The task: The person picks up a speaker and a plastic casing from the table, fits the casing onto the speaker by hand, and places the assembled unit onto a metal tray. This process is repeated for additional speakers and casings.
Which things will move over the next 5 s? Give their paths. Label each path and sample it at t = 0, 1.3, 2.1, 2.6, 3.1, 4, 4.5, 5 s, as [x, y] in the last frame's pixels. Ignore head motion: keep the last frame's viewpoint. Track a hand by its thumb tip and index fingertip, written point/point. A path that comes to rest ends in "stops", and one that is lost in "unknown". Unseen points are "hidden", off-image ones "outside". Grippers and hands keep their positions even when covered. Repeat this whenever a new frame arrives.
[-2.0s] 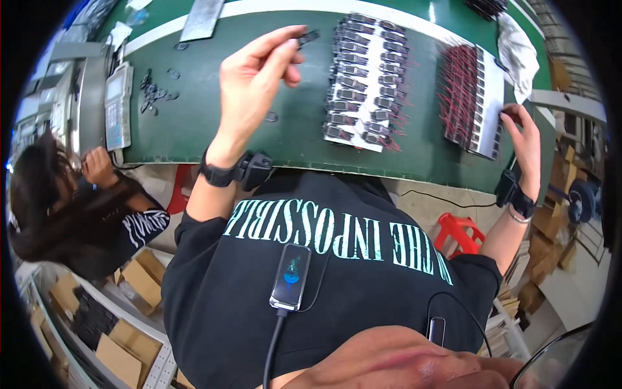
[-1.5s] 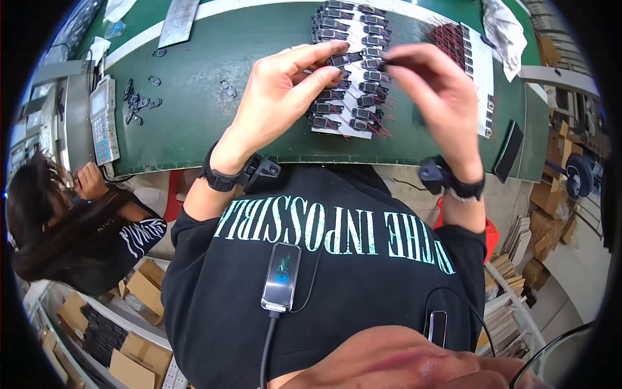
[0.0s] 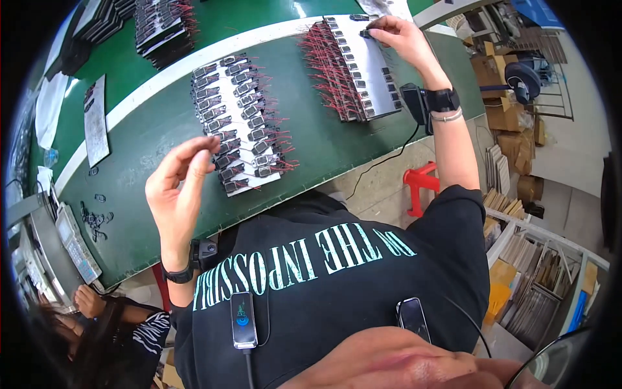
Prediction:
black plastic casing: hidden [165, 185] [235, 120] [241, 128] [250, 129] [377, 38] [378, 35] [370, 40]
small wired speaker: [386, 71] [390, 78] [239, 116] [243, 126] [251, 128] [376, 38] [375, 36] hidden
left hand: [202, 155]/[202, 137] [167, 186]/[163, 179] [232, 124]/[236, 105] [237, 129]/[243, 113] [250, 137]/[247, 121] [207, 156]/[211, 142] [183, 167]/[185, 153] [163, 198]/[158, 186]
right hand: [371, 34]/[370, 30] [398, 71]/[396, 66] [260, 112]/[250, 102] [260, 116]/[253, 108] [262, 127]/[256, 113] [387, 39]/[389, 31] [388, 39]/[387, 32] [406, 80]/[404, 72]

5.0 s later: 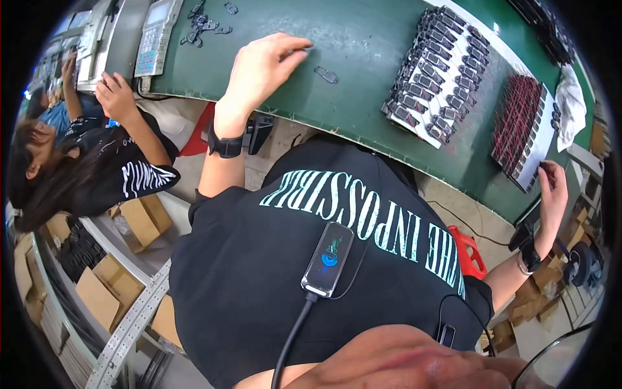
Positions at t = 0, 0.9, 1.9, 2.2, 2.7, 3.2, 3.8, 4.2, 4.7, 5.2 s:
black plastic casing: [327, 75] [467, 69] [450, 74] [452, 80] [455, 79] [475, 110] [540, 124] [546, 128] stops
small wired speaker: [540, 166] [471, 86] [450, 75] [452, 80] [455, 80] [476, 111] [540, 123] [546, 128] stops
left hand: [296, 53]/[302, 40] [459, 65]/[467, 55] [445, 72]/[456, 66] [447, 79]/[458, 74] [448, 84]/[454, 79] [466, 105]/[474, 90] [423, 71]/[430, 66] [404, 61]/[409, 57] [376, 43]/[382, 37] [522, 150]/[511, 147]
right hand: [541, 170]/[544, 164] [478, 104]/[480, 87] [462, 87]/[464, 77] [464, 90]/[469, 80] [463, 94]/[466, 83] [497, 130]/[500, 120] [544, 130]/[543, 127] [551, 151]/[559, 147] [521, 143]/[554, 138] [543, 151]/[573, 152]

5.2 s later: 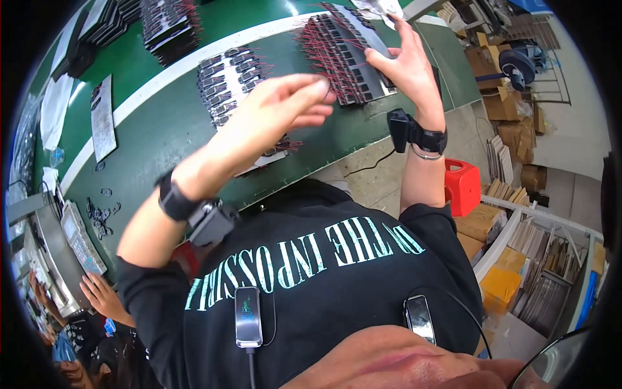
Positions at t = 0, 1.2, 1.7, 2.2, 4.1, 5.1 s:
metal tray of speakers: [367, 39] [239, 114] [260, 117] stops
left hand: [322, 84]/[326, 89] [191, 122]/[194, 114] [204, 126]/[192, 108] [167, 125]/[156, 105] [147, 146]/[162, 150] [154, 143]/[171, 149]
right hand: [365, 51]/[392, 15] [487, 114]/[479, 114] [468, 100]/[452, 107] [507, 101]/[493, 92] [437, 36]/[425, 44] [550, 147]/[533, 106]

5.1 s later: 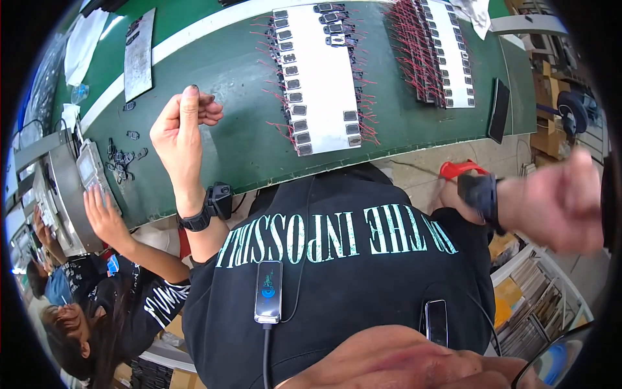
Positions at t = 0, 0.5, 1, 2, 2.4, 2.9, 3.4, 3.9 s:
black plastic casing: [128, 106] [128, 106] [128, 106] [128, 106] [159, 104] [157, 100] [320, 70] [325, 66]
small wired speaker: [350, 116] [350, 116] [350, 116] [373, 118] [408, 48] [402, 53] [351, 103] [327, 65]
right hand: [593, 233]/[595, 189] [559, 65]/[538, 38] outside [389, 112]/[381, 103] [417, 51]/[412, 42] [411, 55]/[403, 44] [364, 99]/[355, 78] [342, 73]/[338, 58]

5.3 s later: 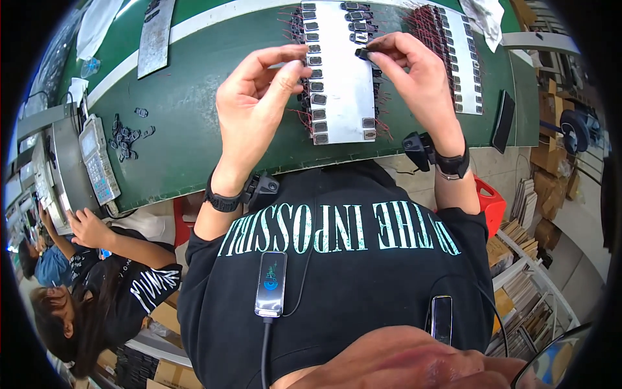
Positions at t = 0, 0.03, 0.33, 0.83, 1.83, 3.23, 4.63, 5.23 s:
black plastic casing: [142, 112] [142, 112] [144, 110] [147, 107] [300, 66] [359, 78] [369, 77] [369, 77]
small wired speaker: [368, 123] [368, 123] [369, 123] [371, 123] [306, 65] [357, 79] [365, 79] [365, 79]
small wired speaker: [369, 134] [369, 134] [369, 134] [369, 134] [369, 134] [369, 134] [418, 130] [411, 92]
pile of black plastic casings: [126, 137] [126, 137] [126, 137] [126, 137] [126, 137] [126, 137] [193, 123] [196, 124]
left hand: [296, 67]/[297, 51] [295, 67]/[296, 51] [259, 82]/[262, 73] [148, 116]/[142, 124] [295, 79]/[292, 52] [297, 91]/[294, 64] [212, 116]/[182, 101] [187, 94]/[185, 90]
right hand: [378, 60]/[376, 49] [376, 58]/[375, 47] [391, 74]/[385, 60] [385, 121]/[378, 110] [323, 70]/[316, 58] [372, 82]/[368, 69] [424, 136]/[425, 126] [421, 93]/[413, 82]

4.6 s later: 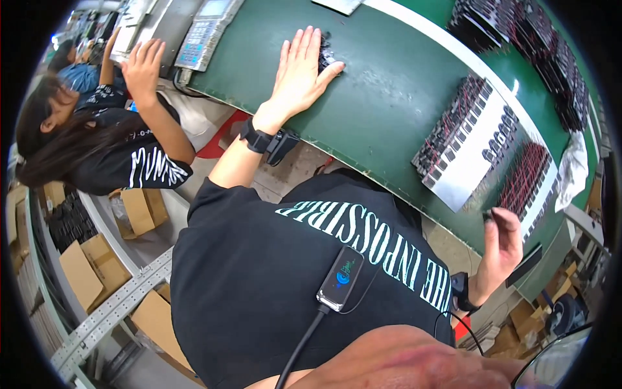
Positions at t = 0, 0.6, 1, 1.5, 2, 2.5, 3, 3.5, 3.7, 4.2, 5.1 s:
small wired speaker: [489, 215] [515, 182] [484, 133] [480, 125] [476, 130] [479, 132] [479, 135] [479, 134] stops
black plastic casing: hidden [345, 33] [471, 127] [467, 118] [469, 126] [473, 130] [473, 134] [473, 132] stops
pile of black plastic casings: [326, 54] [341, 55] stops
left hand: [340, 66]/[325, 32] [340, 31]/[341, 26] [465, 124]/[478, 119] [461, 124]/[476, 113] [462, 130]/[477, 116] [467, 133]/[471, 125] [467, 135]/[472, 128] [465, 133]/[469, 126] [468, 127]/[473, 124] [470, 119]/[470, 117] [468, 125]/[465, 119]
right hand: [487, 223]/[494, 216] [517, 189]/[517, 177] [486, 143]/[489, 128] [482, 137]/[484, 127] [482, 138]/[483, 129] [485, 142]/[483, 132] [483, 146]/[483, 137] [483, 146]/[482, 136] [481, 143]/[483, 133] [482, 143]/[489, 134] [478, 138]/[481, 132]

